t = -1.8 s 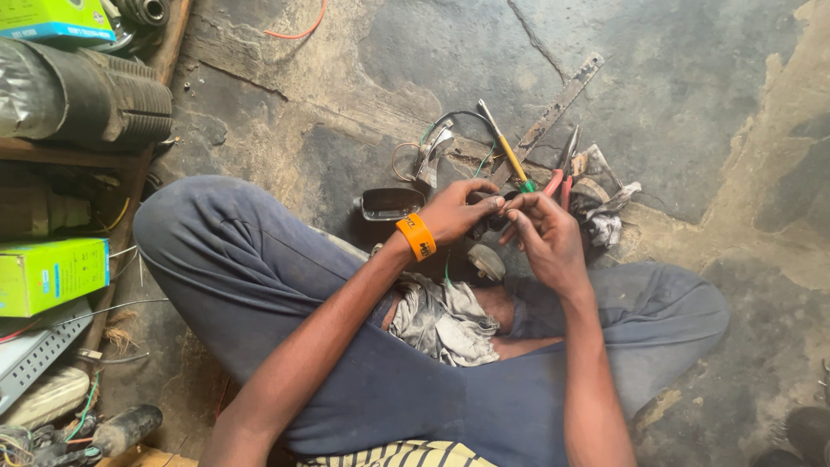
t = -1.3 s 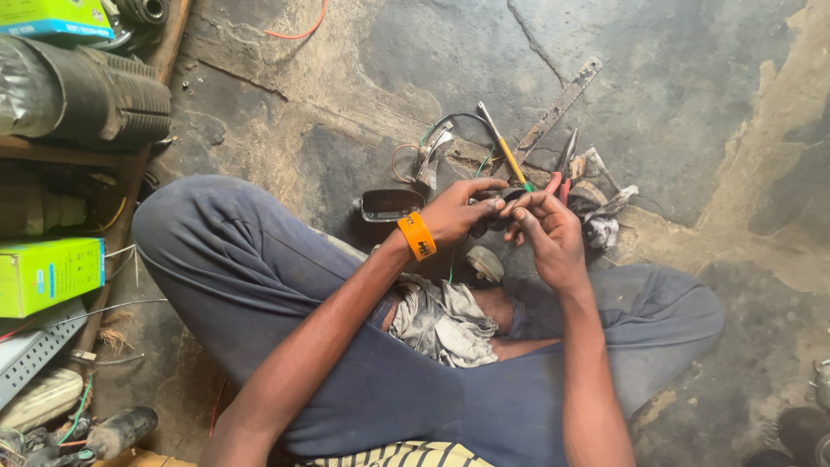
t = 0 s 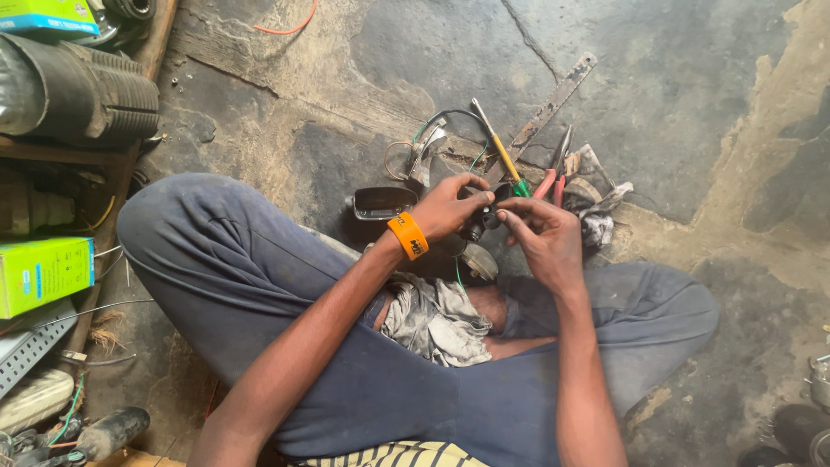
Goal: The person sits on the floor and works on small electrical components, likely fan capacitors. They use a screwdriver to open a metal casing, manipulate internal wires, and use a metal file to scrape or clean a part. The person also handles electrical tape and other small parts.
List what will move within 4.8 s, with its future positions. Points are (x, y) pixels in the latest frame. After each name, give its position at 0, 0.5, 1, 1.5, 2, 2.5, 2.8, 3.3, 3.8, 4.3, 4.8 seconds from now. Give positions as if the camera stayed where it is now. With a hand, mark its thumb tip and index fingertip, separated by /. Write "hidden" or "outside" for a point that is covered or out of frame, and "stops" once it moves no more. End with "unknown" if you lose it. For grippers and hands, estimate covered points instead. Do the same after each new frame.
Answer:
round black plastic housing: (482, 209) (484, 211) (481, 214) (484, 212) (488, 207) (491, 210) (470, 216) (463, 210) (460, 205) (459, 204) (457, 228)
left hand: (489, 199)/(489, 194) (488, 201)/(491, 194) (488, 201)/(486, 196) (491, 202)/(483, 193) (491, 200)/(494, 188) (487, 214)/(501, 203) (467, 221)/(489, 212) (459, 215)/(482, 203) (459, 212)/(483, 199) (460, 206)/(479, 202) (453, 236)/(474, 220)
right hand: (503, 216)/(501, 207) (509, 213)/(504, 203) (502, 222)/(501, 205) (497, 224)/(500, 212) (514, 218)/(512, 209) (532, 206)/(529, 201) (517, 207)/(514, 200) (518, 211)/(513, 203) (515, 212)/(511, 205) (518, 210)/(513, 204) (561, 226)/(556, 219)

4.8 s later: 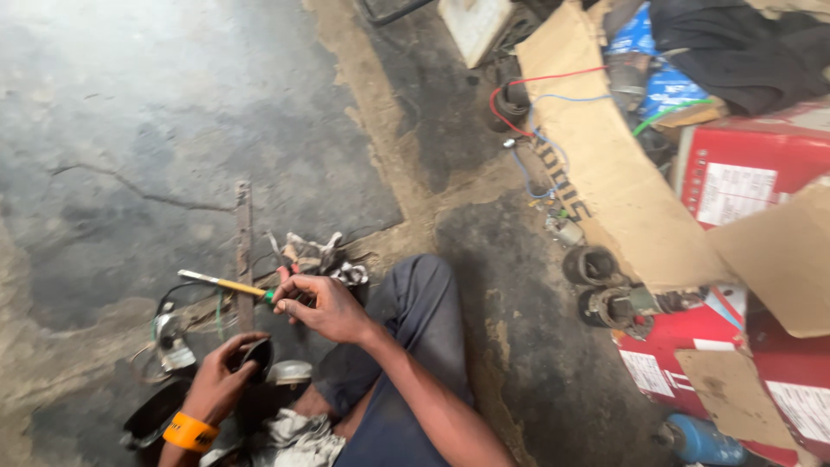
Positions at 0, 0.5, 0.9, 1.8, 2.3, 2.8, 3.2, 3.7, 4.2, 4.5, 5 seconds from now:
black electrical tape roll: hidden hidden hidden (646, 124) (656, 115) (443, 236) (312, 272) (428, 212) (526, 243) stops
left hand: (254, 366)/(264, 338) (255, 367)/(264, 340) (255, 366)/(263, 338) (256, 367)/(262, 339) (259, 366)/(264, 338) (266, 365)/(266, 335) (259, 355)/(258, 328) (250, 356)/(250, 327) (256, 356)/(259, 329) stops
right hand: (280, 302)/(277, 300) (638, 139)/(634, 130) (637, 134)/(617, 110) (645, 152)/(633, 112) (650, 141)/(638, 114) (448, 228)/(424, 222) (318, 236)/(291, 257) (425, 219)/(429, 189) (589, 170)/(589, 175) (618, 98)/(620, 87) (571, 74)/(583, 60)

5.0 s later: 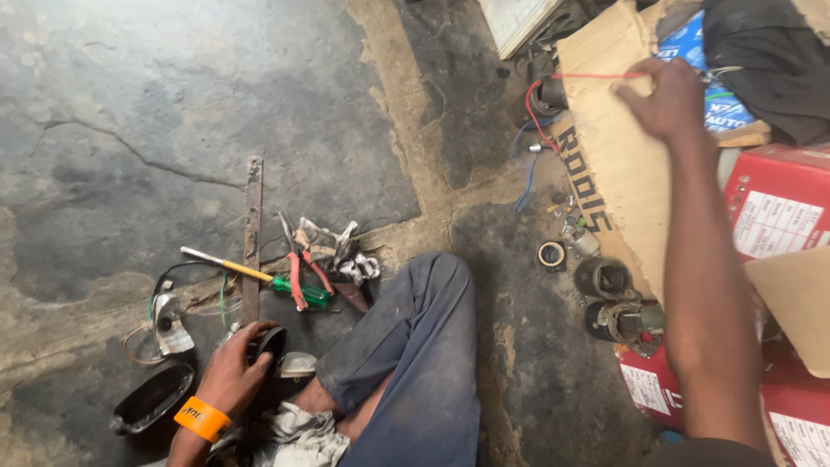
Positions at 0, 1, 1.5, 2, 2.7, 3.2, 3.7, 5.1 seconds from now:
round black plastic housing: (268, 346) (232, 335) (228, 329) (243, 323) (248, 318) (254, 308) (56, 333) (122, 336)
red and blue wires with connector: (543, 136) (457, 169) (440, 169) stops
left hand: (267, 354)/(270, 325) (240, 332)/(236, 316) (242, 338)/(233, 306) (259, 351)/(244, 293) (252, 344)/(249, 289) (253, 313)/(254, 293) (59, 336)/(57, 300) (123, 338)/(135, 303)
right hand: (626, 87)/(639, 74) (351, 245)/(377, 202) (276, 311)/(288, 262) (254, 336)/(253, 319) (270, 320)/(271, 310) (280, 305)/(269, 313) (311, 260)/(299, 270) (308, 275)/(299, 281)

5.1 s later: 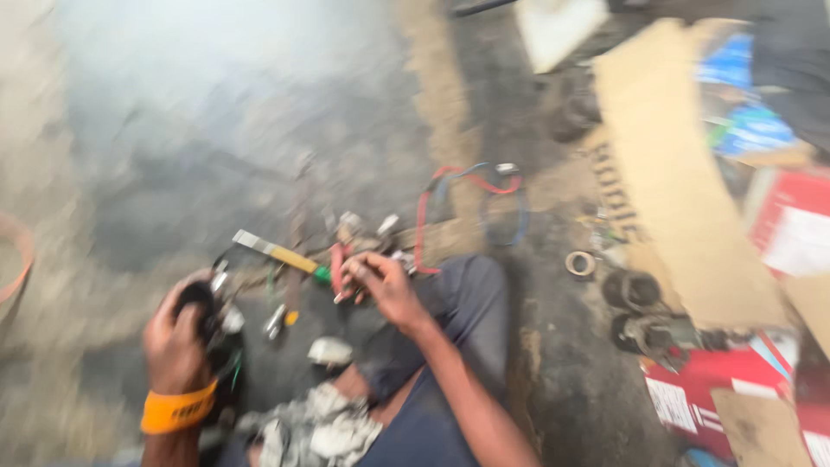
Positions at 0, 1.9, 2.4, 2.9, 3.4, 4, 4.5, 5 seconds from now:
round black plastic housing: (197, 306) hidden (280, 312) (275, 273) (291, 293) (295, 304) (287, 304) (309, 345)
brown cardboard box flap: (668, 182) (633, 144) (645, 176) hidden hidden hidden hidden hidden
left hand: (198, 309)/(209, 278) (368, 251)/(360, 236) (291, 315)/(281, 289) (279, 279)/(275, 261) (295, 276)/(292, 276) (298, 277)/(301, 285) (290, 280)/(287, 284) (321, 323)/(301, 317)
right hand: (358, 265)/(348, 270) (713, 198)/(712, 205) unknown

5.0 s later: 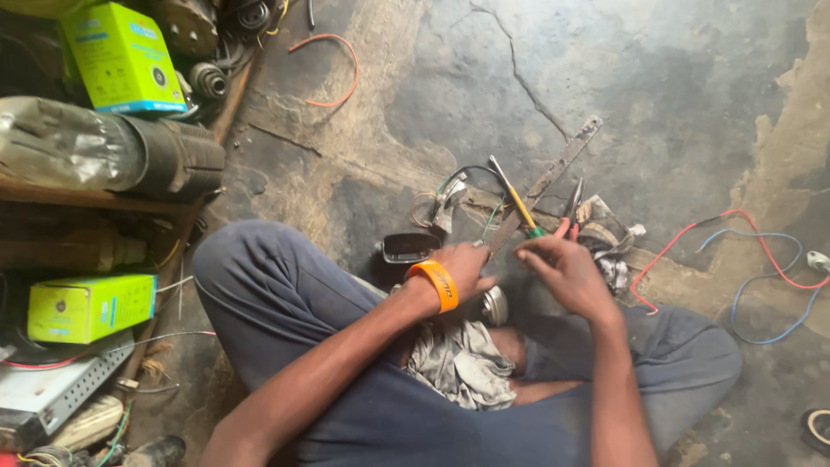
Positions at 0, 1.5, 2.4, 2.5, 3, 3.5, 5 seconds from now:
shiny metal reflector casing: (447, 204) (496, 248) (496, 241) (497, 240) (485, 238) (484, 238) (508, 247)
black-sleeved green wire: (475, 166) (597, 223) (598, 196) (598, 195) (572, 197) (546, 210) (566, 191)
left hand: (492, 278)/(477, 261) (492, 250)/(522, 224) (495, 235)/(508, 227) (497, 234)/(508, 227) (490, 236)/(499, 218) (485, 238)/(495, 217) (498, 236)/(512, 224)
right hand: (524, 258)/(518, 252) (532, 262)/(524, 262) (533, 243)/(516, 243) (536, 242)/(518, 242) (527, 251)/(532, 246) (522, 251)/(523, 242) (541, 241)/(541, 238)

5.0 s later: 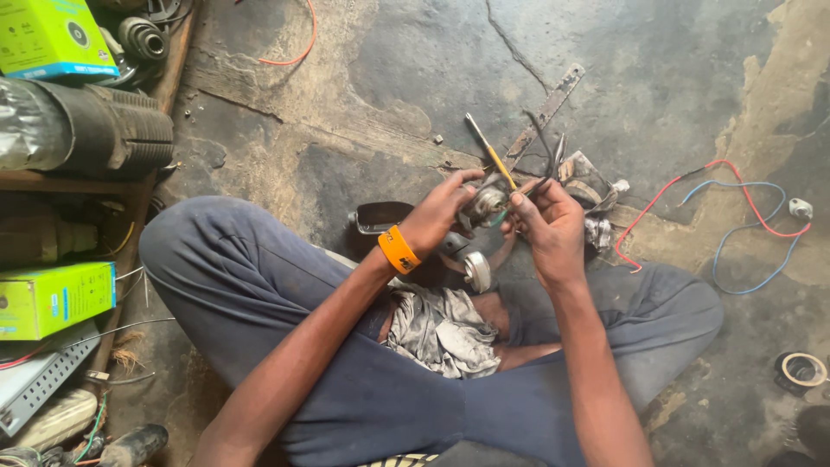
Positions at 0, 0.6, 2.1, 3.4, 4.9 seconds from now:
round black plastic housing: (450, 253) (450, 253) (450, 253) (450, 253) (458, 228)
shiny metal reflector casing: (485, 206) (486, 223) (462, 185) (422, 163) (422, 163)
black-sleeved green wire: (542, 140) hidden (383, 110) stops
flat metal file: (536, 126) (536, 126) (499, 139) (556, 150) (496, 160)
green-handled yellow screwdriver: (501, 167) (501, 167) (503, 165) (531, 165) (531, 165)
left hand: (475, 195)/(489, 183) (488, 218)/(499, 206) (466, 172)/(465, 175) (414, 226)/(408, 204) (467, 216)/(474, 216)
right hand: (518, 198)/(519, 194) (600, 185)/(582, 181) (483, 203)/(507, 172) (548, 213)/(552, 185) (468, 228)/(477, 206)

